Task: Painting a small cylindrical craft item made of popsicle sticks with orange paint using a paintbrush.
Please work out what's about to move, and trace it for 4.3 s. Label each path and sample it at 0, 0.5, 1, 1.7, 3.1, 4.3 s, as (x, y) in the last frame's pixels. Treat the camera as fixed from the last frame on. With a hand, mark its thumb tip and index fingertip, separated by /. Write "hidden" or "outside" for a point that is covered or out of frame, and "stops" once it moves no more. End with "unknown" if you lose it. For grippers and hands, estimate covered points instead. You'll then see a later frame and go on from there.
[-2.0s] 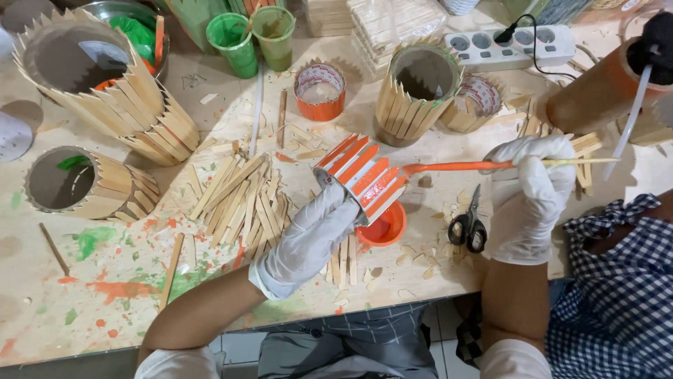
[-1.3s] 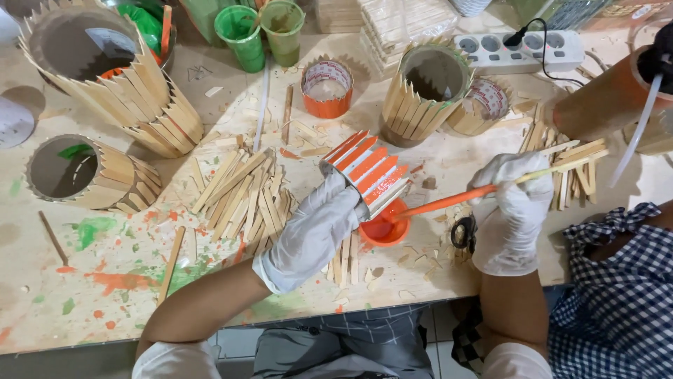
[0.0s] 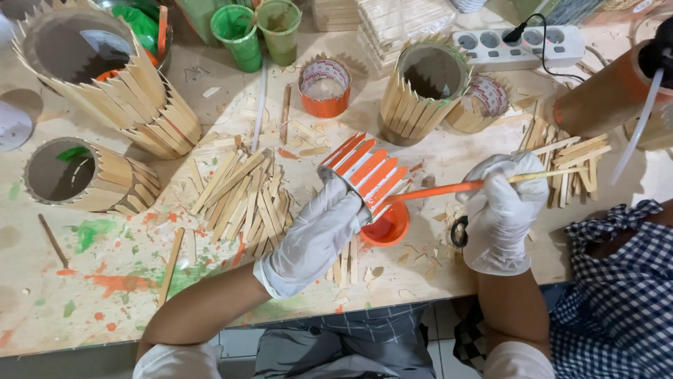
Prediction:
long orange-stained paintbrush: (484, 184) (469, 190) (480, 184) (508, 162) (487, 181) (491, 186)
left hand: (368, 188)/(373, 154) (361, 190)/(368, 161) (363, 187)/(367, 155) (351, 200)/(366, 148) (343, 180)/(358, 147) (343, 183)/(355, 153)
right hand: (493, 165)/(503, 179) (482, 167)/(496, 180) (473, 171)/(489, 181) (512, 153)/(517, 155) (489, 168)/(503, 177) (493, 167)/(501, 187)

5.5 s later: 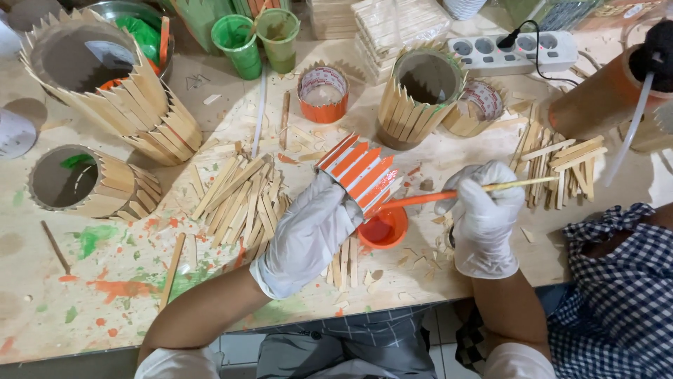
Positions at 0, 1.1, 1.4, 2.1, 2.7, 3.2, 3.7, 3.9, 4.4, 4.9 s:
orange and white striped popsicle-stick cylinder: (360, 174) (359, 176) (360, 177) (350, 161) (333, 159) (328, 158) (340, 164) (339, 164) (356, 177) (359, 179)
long orange-stained paintbrush: (468, 192) (479, 176) (483, 177) (518, 171) (459, 205) (463, 217) (446, 214) (460, 211) (491, 205) (496, 199)
left hand: (341, 187)/(352, 160) (336, 188)/(362, 152) (336, 186)/(361, 151) (355, 194)/(347, 143) (323, 162)/(328, 135) (322, 160)/(330, 158) (341, 170)/(352, 172) (343, 165)/(355, 160) (356, 206)/(361, 194) (357, 210)/(359, 197)
right hand: (461, 179)/(473, 193) (484, 163)/(496, 172) (493, 161)/(504, 170) (539, 150)/(541, 155) (437, 195)/(453, 205) (435, 208)/(440, 213) (425, 210)/(436, 216) (435, 205)/(450, 215) (492, 197)/(500, 200) (500, 187)/(508, 191)

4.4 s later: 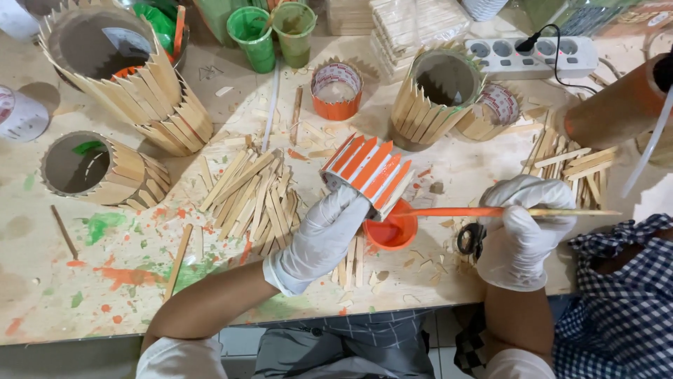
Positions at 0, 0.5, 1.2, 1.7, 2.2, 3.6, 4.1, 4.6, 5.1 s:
long orange-stained paintbrush: (505, 212) (509, 206) (494, 210) (499, 207) (504, 203) (524, 176) (516, 195) (525, 187) (491, 209)
left hand: (366, 206)/(372, 194) (366, 210)/(369, 196) (366, 208)/(368, 187) (367, 213)/(374, 199) (368, 211)/(378, 208) (370, 211)/(377, 174) (366, 211)/(368, 215) (367, 209)/(376, 180) (358, 213)/(361, 173)
right hand: (506, 203)/(515, 206) (514, 193)/(522, 198) (500, 198)/(510, 200) (503, 195)/(512, 198) (508, 191)/(516, 191) (534, 168)/(528, 177) (524, 187)/(535, 189) (518, 180)/(530, 184) (483, 203)/(496, 203)

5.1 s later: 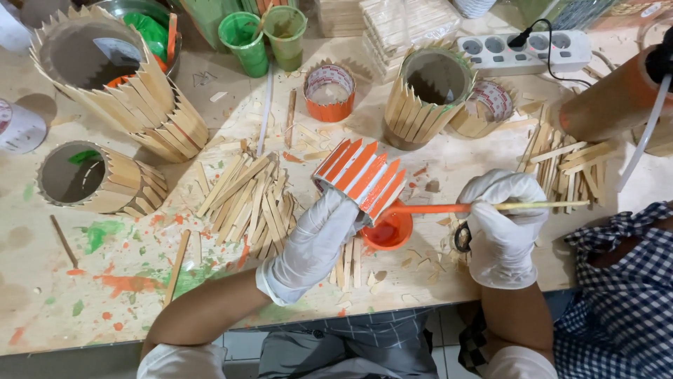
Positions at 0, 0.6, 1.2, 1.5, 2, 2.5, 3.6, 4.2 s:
long orange-stained paintbrush: (484, 206) (509, 187) (483, 208) (506, 188) (499, 199) (481, 206) (480, 202) (473, 211)
left hand: (352, 214)/(353, 174) (347, 211)/(348, 175) (350, 206)/(358, 170) (347, 206)/(351, 172) (348, 208)/(355, 171) (351, 207)/(359, 168) (348, 199)/(363, 172) (331, 195)/(349, 175)
right hand: (476, 200)/(489, 200) (499, 181)/(511, 184) (485, 197)/(493, 195) (505, 181)/(508, 184) (496, 189)/(502, 191) (484, 191)/(493, 193) (470, 185)/(490, 190) (469, 204)/(485, 205)

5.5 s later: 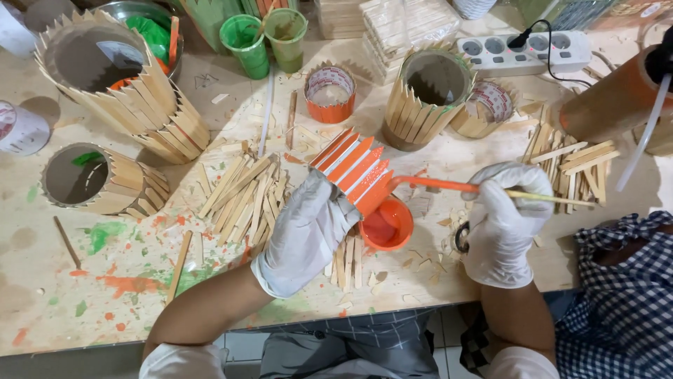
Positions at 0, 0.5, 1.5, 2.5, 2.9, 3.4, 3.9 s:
long orange-stained paintbrush: (492, 191) (510, 174) (464, 201) (484, 196) (473, 209) (514, 185) (478, 204)
left hand: (326, 177)/(357, 153) (332, 185)/(350, 153) (342, 178)/(357, 164) (339, 178)/(360, 155) (331, 171)/(353, 150) stops
right hand: (484, 183)/(492, 186) (520, 169)/(516, 177) (467, 184)/(474, 198) (490, 184)/(492, 191) (480, 200)/(485, 209) (531, 174)/(525, 186) (480, 189)/(486, 200)

